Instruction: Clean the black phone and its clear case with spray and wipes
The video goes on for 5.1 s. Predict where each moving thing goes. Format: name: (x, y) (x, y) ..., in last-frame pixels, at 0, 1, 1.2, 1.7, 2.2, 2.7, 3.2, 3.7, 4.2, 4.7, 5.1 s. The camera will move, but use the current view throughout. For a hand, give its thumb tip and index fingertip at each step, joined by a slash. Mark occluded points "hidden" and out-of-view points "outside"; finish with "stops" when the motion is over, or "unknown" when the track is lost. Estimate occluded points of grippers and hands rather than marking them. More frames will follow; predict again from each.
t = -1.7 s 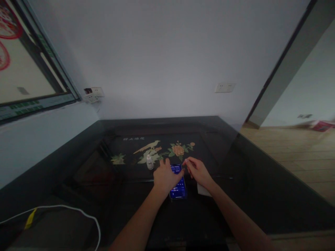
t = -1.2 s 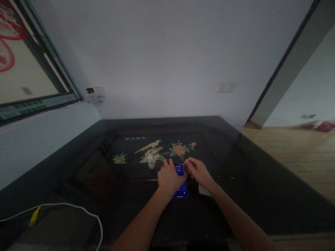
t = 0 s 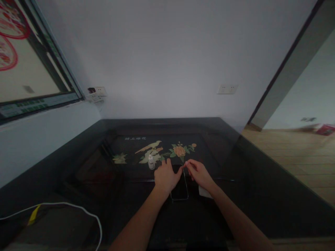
black phone: (179, 183) (180, 183) (180, 182) (178, 178) (180, 172) (180, 171) (181, 172) (181, 172) (182, 174) (184, 177) (184, 176)
clear patterned phone case: (179, 183) (180, 183) (180, 182) (178, 178) (180, 172) (180, 171) (181, 172) (181, 172) (182, 174) (184, 177) (184, 176)
left hand: (182, 167)/(171, 164) (185, 171)/(171, 164) (185, 173)/(172, 163) (184, 169)/(174, 158) (172, 156)/(172, 154) (171, 156)/(174, 154) (170, 157)/(174, 157) (170, 156)/(175, 160) (173, 158)/(176, 158) (178, 165)/(174, 164) (178, 165)/(179, 158)
right hand: (186, 163)/(185, 169) (186, 164)/(185, 170) (185, 164)/(185, 170) (186, 162)/(187, 169) (182, 168)/(179, 167) (183, 165)/(183, 167) (183, 166)/(183, 168) (184, 166)/(183, 169) (185, 166)/(182, 169) (185, 166)/(181, 168) (183, 165)/(181, 160)

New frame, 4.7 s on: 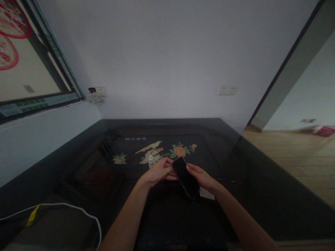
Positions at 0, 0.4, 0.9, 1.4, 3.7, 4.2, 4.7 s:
black phone: (185, 178) (185, 177) (184, 171) (184, 174) hidden (190, 176) (190, 176)
clear patterned phone case: (185, 178) (185, 177) (182, 171) (179, 166) (168, 187) (170, 185) (170, 185)
left hand: (179, 166)/(175, 165) (179, 166)/(180, 159) (177, 166)/(178, 160) (182, 163)/(177, 161) (178, 170)/(173, 164) (176, 166)/(173, 163) (177, 162)/(178, 161)
right hand: (186, 167)/(182, 169) (184, 166)/(182, 161) (179, 171)/(179, 161) (185, 167)/(181, 164) unknown

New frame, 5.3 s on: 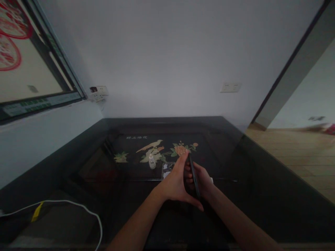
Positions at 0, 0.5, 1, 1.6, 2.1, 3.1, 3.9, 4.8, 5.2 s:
black phone: (195, 176) (193, 181) (193, 182) (193, 182) (192, 183) (191, 182) (186, 186) stops
left hand: (199, 213)/(188, 152) (199, 209)/(195, 156) (199, 206)/(197, 163) (198, 207)/(197, 166) (197, 206)/(195, 167) (197, 206)/(196, 168) (190, 173)/(188, 157) (157, 164)/(155, 161) (161, 158)/(162, 158)
right hand: (188, 160)/(188, 168) (191, 158)/(186, 162) (193, 160)/(190, 164) (194, 158)/(194, 163) (200, 155)/(198, 161) (202, 153)/(197, 161) (198, 158)/(202, 171) (193, 159)/(193, 168) (190, 161)/(189, 166)

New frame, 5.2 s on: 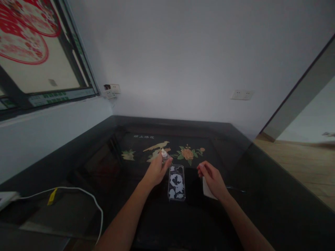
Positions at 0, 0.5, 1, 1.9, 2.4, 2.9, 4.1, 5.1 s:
small clear spray bottle: (164, 159) (180, 179) (180, 179) (179, 180) (179, 180) (179, 180) (168, 161) (163, 161)
white spray nozzle with tube: (164, 153) (191, 175) (189, 174) (189, 175) (189, 176) (190, 176) (209, 160) (208, 165)
left hand: (171, 160)/(171, 159) (190, 185)/(184, 179) (189, 185)/(185, 179) (188, 186)/(184, 181) (188, 185)/(184, 181) (187, 185)/(183, 181) (173, 160)/(169, 161) (168, 162)/(161, 161)
right hand: (200, 165)/(198, 170) (189, 176)/(190, 174) (188, 176)/(187, 174) (188, 176)/(186, 174) (187, 179)/(186, 174) (187, 180)/(185, 176) (209, 159)/(205, 156) (208, 164)/(203, 164)

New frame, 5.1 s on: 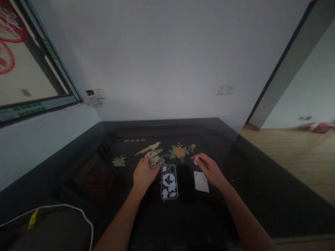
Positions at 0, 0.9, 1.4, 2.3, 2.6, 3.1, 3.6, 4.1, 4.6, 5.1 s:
small clear spray bottle: (153, 162) (156, 166) (152, 164) (167, 169) (169, 171) (169, 171) (172, 173) stops
white spray nozzle with tube: (196, 160) (200, 160) (202, 154) (191, 161) (190, 161) (187, 163) (183, 169) (183, 171) stops
left hand: (159, 162)/(152, 163) (156, 164)/(156, 173) (158, 167)/(151, 156) (171, 175)/(170, 169) (172, 177)/(172, 169) (173, 177)/(172, 169) (176, 180)/(175, 170) stops
right hand: (196, 159)/(192, 160) (199, 159)/(195, 161) (203, 153)/(201, 152) (191, 161)/(191, 158) (191, 161)/(190, 158) (187, 165)/(186, 161) (182, 171)/(182, 168) (182, 172)/(180, 169) (183, 170)/(182, 175) (182, 172)/(180, 173)

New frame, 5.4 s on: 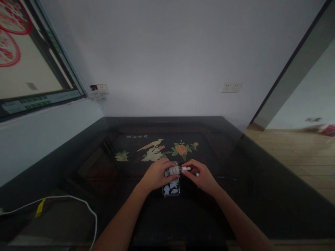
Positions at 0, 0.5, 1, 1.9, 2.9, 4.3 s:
small clear spray bottle: (174, 171) (175, 170) (175, 167) (153, 157) (155, 160) (155, 160)
white spray nozzle with tube: (185, 169) (186, 167) (185, 167) (153, 150) (154, 154) (154, 154)
left hand: (178, 177)/(178, 167) (179, 177)/(178, 167) (177, 172)/(179, 164) (155, 158)/(151, 157) (161, 161)/(150, 153) (166, 170)/(164, 175)
right hand: (183, 171)/(182, 169) (184, 171)/(182, 168) (184, 170)/(183, 165) (193, 158)/(191, 160) (195, 160)/(194, 162) (202, 167)/(202, 168)

